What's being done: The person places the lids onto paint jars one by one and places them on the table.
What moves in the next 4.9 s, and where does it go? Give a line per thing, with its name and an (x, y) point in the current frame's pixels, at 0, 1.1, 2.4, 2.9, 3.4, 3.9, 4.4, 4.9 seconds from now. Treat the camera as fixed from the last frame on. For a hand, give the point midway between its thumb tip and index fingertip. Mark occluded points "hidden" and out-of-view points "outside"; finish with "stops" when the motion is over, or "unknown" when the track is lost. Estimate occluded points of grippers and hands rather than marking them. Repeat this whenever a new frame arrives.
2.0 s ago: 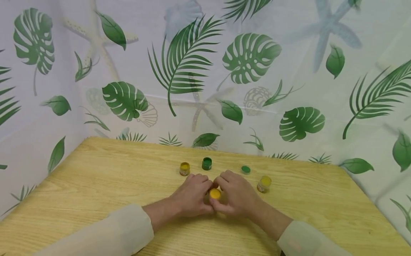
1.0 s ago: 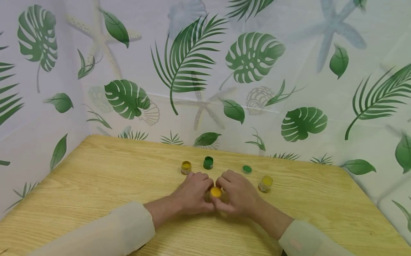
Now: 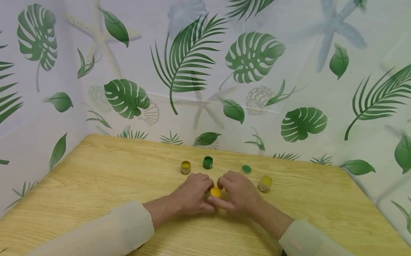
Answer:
left hand: (219, 195) (217, 194) (217, 193) (218, 196) (217, 196) (217, 197) (216, 199) (211, 192)

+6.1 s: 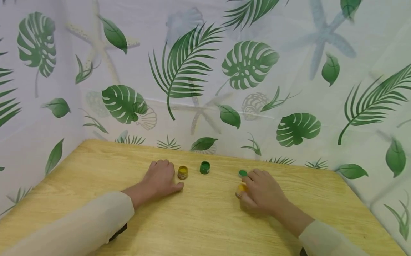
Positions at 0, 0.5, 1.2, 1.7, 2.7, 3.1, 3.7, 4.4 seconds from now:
mustard-yellow paint jar: (182, 173) (183, 173) (183, 177) (175, 187) (206, 207) (205, 208) (206, 206) (204, 203)
mustard-yellow lid: hidden (263, 185) (266, 186) (272, 197) (231, 198) (211, 202) (208, 203) (206, 199)
left hand: (185, 176) (188, 173) (189, 176) (182, 185) (210, 203) (210, 207) (211, 204) (209, 202)
right hand: (248, 181) (265, 175) (272, 185) (273, 193) (235, 194) (217, 196) (214, 199) (213, 196)

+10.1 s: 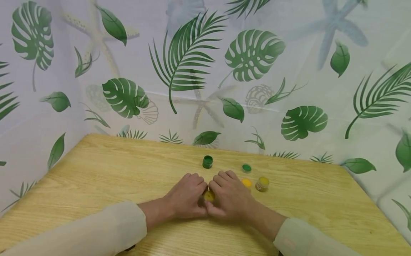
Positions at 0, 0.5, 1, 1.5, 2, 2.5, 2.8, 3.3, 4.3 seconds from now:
mustard-yellow paint jar: (208, 198) (209, 199) (208, 196) (208, 198) (208, 199) (209, 199) (210, 196) (223, 191) (244, 185)
mustard-yellow lid: (209, 196) (210, 196) (209, 194) (208, 196) (209, 197) (211, 197) (210, 193) (223, 188) (244, 182)
left hand: (213, 196) (213, 197) (213, 194) (213, 196) (212, 198) (213, 197) (212, 195) (210, 181) (210, 165)
right hand: (216, 191) (217, 194) (215, 189) (216, 192) (217, 193) (217, 193) (218, 191) (229, 186) (248, 181)

